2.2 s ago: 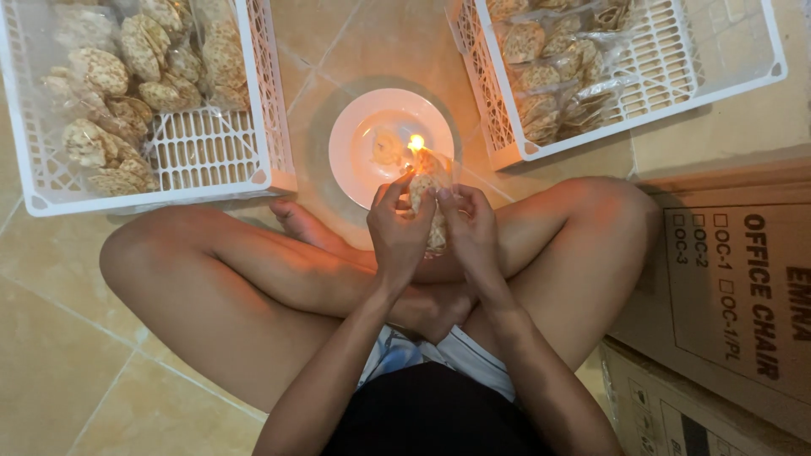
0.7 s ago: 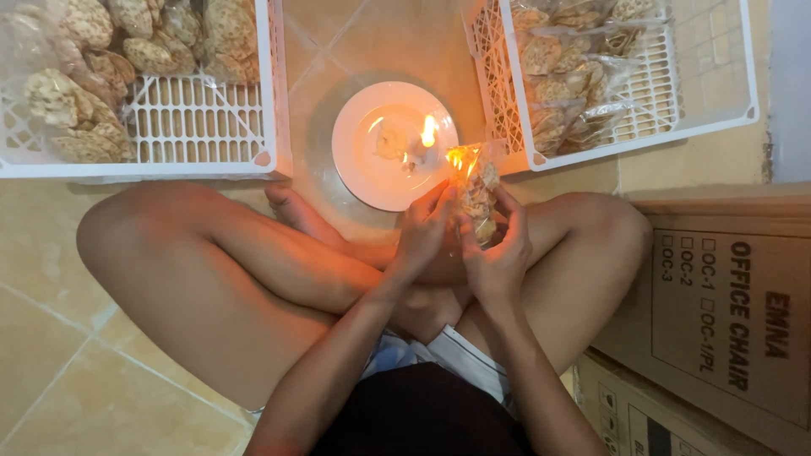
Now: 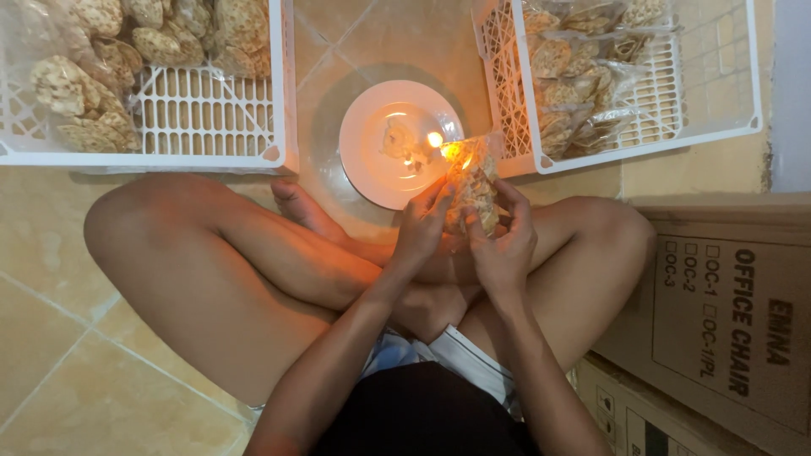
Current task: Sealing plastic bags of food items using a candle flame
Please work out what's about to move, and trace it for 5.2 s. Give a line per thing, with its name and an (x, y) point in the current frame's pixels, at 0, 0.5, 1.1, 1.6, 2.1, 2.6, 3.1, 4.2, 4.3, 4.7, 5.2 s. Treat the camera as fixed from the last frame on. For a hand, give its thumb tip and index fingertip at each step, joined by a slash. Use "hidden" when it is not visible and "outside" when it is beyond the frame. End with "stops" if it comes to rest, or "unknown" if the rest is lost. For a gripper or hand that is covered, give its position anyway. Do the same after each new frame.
clear plastic bag of round crackers: (471, 190) (453, 192) (435, 196) (433, 190) (429, 182) (428, 176) (470, 178) (754, 72) (737, 71) (725, 64) (722, 64)
left hand: (456, 188)/(456, 181) (438, 190)/(435, 188) (412, 196)/(418, 194) (415, 191)/(415, 187) (413, 197)/(399, 179) (415, 200)/(400, 171) (439, 192)/(434, 169) (687, 77)/(710, 60) (688, 87)/(690, 79) (698, 75)/(676, 71) (679, 72)/(656, 73)
right hand: (463, 207)/(498, 180) (447, 206)/(480, 181) (436, 202)/(461, 181) (434, 206)/(455, 184) (439, 200)/(452, 177) (428, 208)/(441, 179) (459, 205)/(482, 183) (699, 80)/(734, 84) (689, 87)/(711, 82) (665, 93)/(676, 86) (677, 92)/(672, 85)

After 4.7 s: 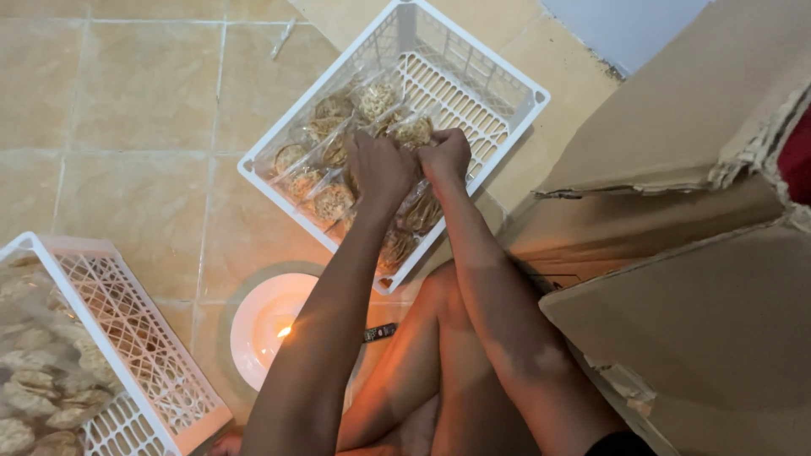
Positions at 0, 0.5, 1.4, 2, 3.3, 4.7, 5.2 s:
clear plastic bag of round crackers: (411, 133) (404, 140) (390, 142) (401, 172) (379, 228) stops
clear plastic bag of round crackers: (154, 343) (154, 343) (154, 343) (154, 343) (154, 343) (194, 310) (376, 368)
left hand: (406, 151)/(397, 156) (397, 156)/(388, 167) (368, 152)/(375, 158) (378, 183)/(377, 186) (34, 422)/(33, 424) outside outside
right hand: (427, 153)/(433, 137) (423, 155)/(422, 148) (414, 144)/(413, 137) (426, 172)/(423, 170) (359, 218)/(343, 199) outside outside

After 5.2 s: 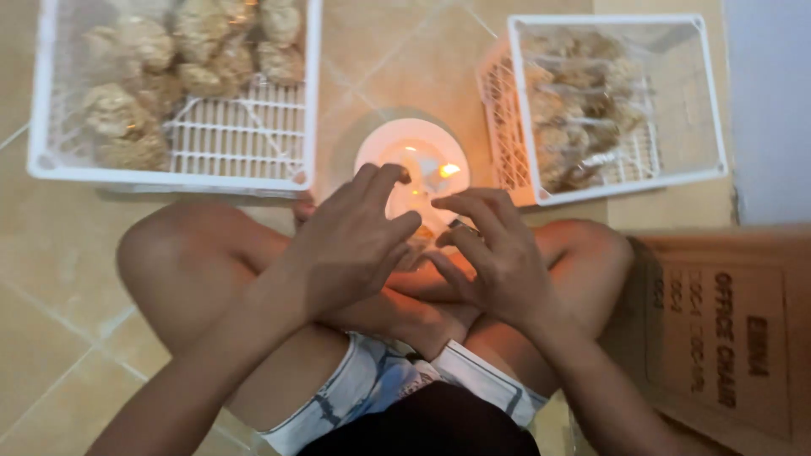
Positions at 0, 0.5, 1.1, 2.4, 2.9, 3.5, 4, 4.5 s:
clear plastic bag of round crackers: (416, 243) (465, 267) (450, 274) (442, 276) (437, 276) (441, 275) (445, 274) (437, 275)
left hand: (412, 246)/(404, 229) (441, 281)/(448, 265) (432, 297)/(420, 299) (424, 303)/(415, 301) (431, 298)/(412, 302) (429, 295)/(411, 298) (427, 291)/(420, 296) (423, 297)/(419, 296)
right hand: (429, 251)/(447, 243) (498, 290)/(506, 280) (482, 303)/(482, 296) (472, 290)/(497, 314) (473, 285)/(488, 303) (474, 288)/(483, 303) (482, 286)/(479, 287) (478, 296)/(486, 305)

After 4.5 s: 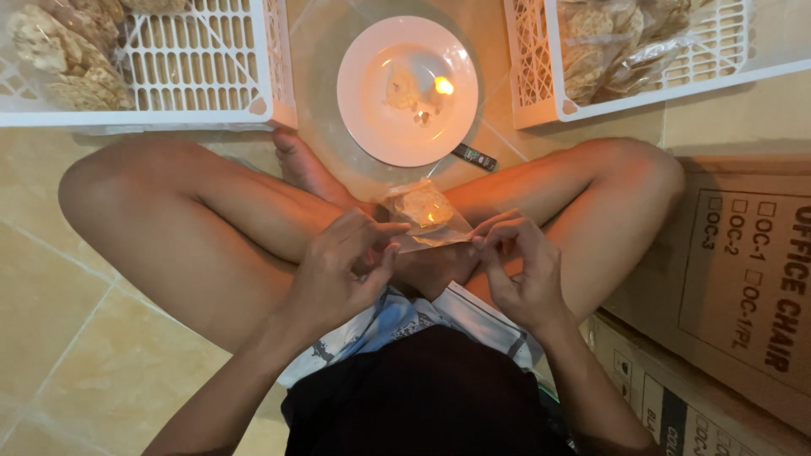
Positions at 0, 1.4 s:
right hand: (474, 236)/(484, 247) (468, 237)/(465, 240)

